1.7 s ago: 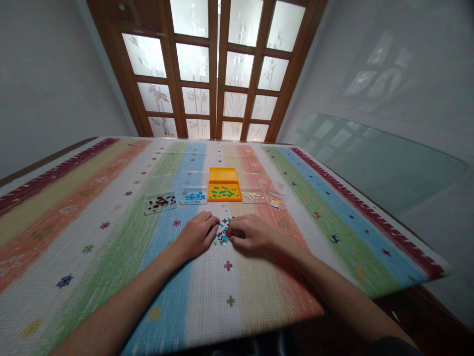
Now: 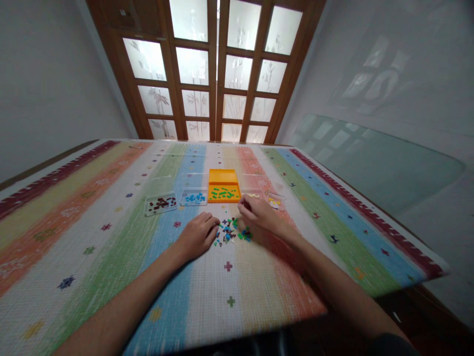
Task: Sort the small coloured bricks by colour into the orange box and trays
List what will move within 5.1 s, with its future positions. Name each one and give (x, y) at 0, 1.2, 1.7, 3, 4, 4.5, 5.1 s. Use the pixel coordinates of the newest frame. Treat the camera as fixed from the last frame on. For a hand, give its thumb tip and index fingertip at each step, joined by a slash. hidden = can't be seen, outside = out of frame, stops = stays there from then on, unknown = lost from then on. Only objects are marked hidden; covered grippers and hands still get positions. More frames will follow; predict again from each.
small cream brick: hidden hidden (232, 236) (243, 203) hidden hidden hidden
small green brick: hidden hidden hidden hidden (224, 209) (233, 192) hidden
right hand: (240, 207)/(240, 211) (243, 227)/(242, 227) (236, 244)/(234, 246) (246, 206)/(244, 207) (228, 211)/(225, 211) (235, 195)/(233, 194) (228, 210)/(224, 210)

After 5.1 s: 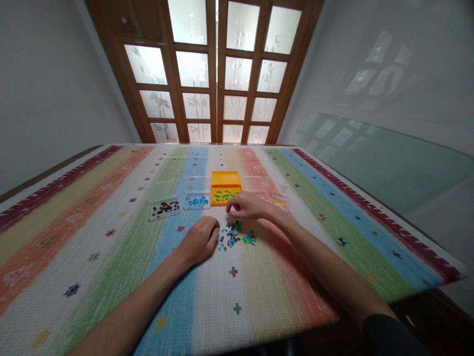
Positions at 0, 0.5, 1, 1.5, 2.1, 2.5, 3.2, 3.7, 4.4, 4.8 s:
small green brick: hidden (221, 224) (237, 196) hidden hidden hidden hidden hidden hidden hidden
small green brick: hidden hidden hidden hidden hidden (237, 221) (236, 219) (238, 212) (237, 209) (234, 190)
right hand: (231, 213)/(228, 213) (224, 227)/(224, 227) (239, 198)/(237, 199) (242, 214)/(237, 215) (246, 226)/(240, 225) (241, 224)/(239, 227) (240, 220)/(237, 224) (242, 217)/(239, 220) (239, 212)/(238, 213) (235, 191)/(233, 191)

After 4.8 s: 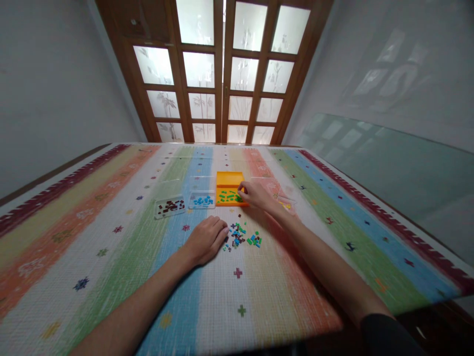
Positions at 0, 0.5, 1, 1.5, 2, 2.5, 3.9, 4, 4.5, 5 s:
small dark brown brick: (239, 216) (239, 216) (237, 216) (224, 222) (169, 200) hidden hidden hidden hidden hidden
small green brick: hidden hidden hidden hidden hidden hidden (238, 226) (238, 227) (238, 224) (238, 197)
left hand: (227, 230)/(227, 235) (227, 230)/(227, 235) (227, 230)/(228, 230) (223, 227)/(225, 226) (170, 197)/(171, 198) (160, 204)/(163, 207) (212, 226)/(216, 228) stops
right hand: (240, 192)/(238, 191) (244, 194)/(239, 194) (240, 219)/(236, 223) (225, 223)/(223, 229) (242, 212)/(236, 215) (247, 215)/(240, 218) (242, 230)/(238, 231) (241, 231)/(237, 230) (244, 226)/(239, 229) (241, 200)/(238, 201)

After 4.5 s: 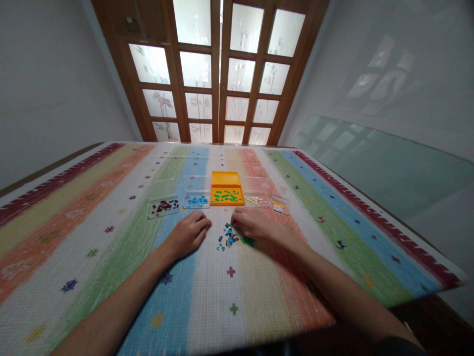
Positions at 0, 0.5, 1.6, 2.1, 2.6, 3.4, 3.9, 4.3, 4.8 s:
small green brick: (233, 223) (233, 196) hidden hidden hidden hidden hidden hidden hidden
small green brick: hidden hidden hidden (235, 221) (234, 198) hidden hidden hidden hidden
small green brick: hidden hidden hidden hidden hidden (228, 222) (227, 215) (234, 198) (237, 201)
right hand: (238, 226)/(234, 229) (235, 200)/(233, 201) (235, 195)/(226, 193) (237, 222)/(237, 219) (237, 206)/(236, 208) (232, 223)/(229, 221) (233, 217)/(231, 220) (237, 200)/(235, 202) (241, 206)/(237, 206)

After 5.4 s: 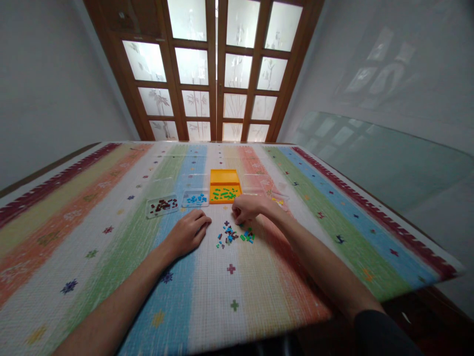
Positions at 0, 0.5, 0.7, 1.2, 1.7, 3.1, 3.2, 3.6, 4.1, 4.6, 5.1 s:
small green brick: (237, 222) (231, 207) (227, 198) hidden hidden hidden hidden hidden hidden hidden hidden
small green brick: hidden hidden hidden hidden (239, 221) (231, 189) (230, 189) hidden hidden hidden hidden
small blue brick: hidden hidden hidden hidden hidden hidden hidden (220, 236) (218, 233) (190, 195) (194, 195)
left hand: (207, 225)/(212, 226) (207, 225)/(212, 226) (207, 225)/(212, 226) (207, 225)/(212, 226) (207, 225)/(212, 226) (207, 225)/(211, 226) (207, 225)/(211, 226) (216, 233)/(221, 232) (216, 234)/(219, 235) (191, 197)/(192, 196) (193, 197)/(196, 195)
right hand: (239, 224)/(240, 223) (237, 210)/(232, 212) (233, 200)/(226, 202) (231, 193)/(221, 189) (241, 221)/(241, 219) (236, 191)/(229, 191) (236, 191)/(229, 191) (247, 207)/(240, 209) (249, 215)/(245, 219) stops

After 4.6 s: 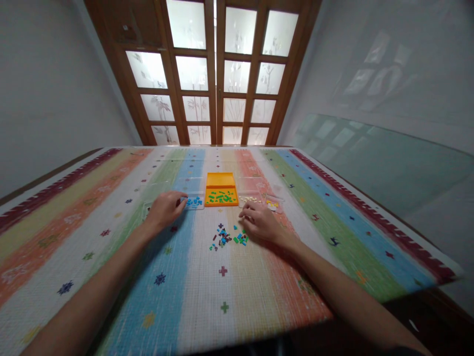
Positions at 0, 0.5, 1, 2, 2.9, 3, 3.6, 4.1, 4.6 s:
left hand: (186, 200)/(187, 199) (189, 200)/(192, 199) (204, 223)/(207, 222) (195, 203)/(194, 205) (211, 221)/(212, 222) (217, 229)/(219, 230) (221, 231)/(224, 233) stops

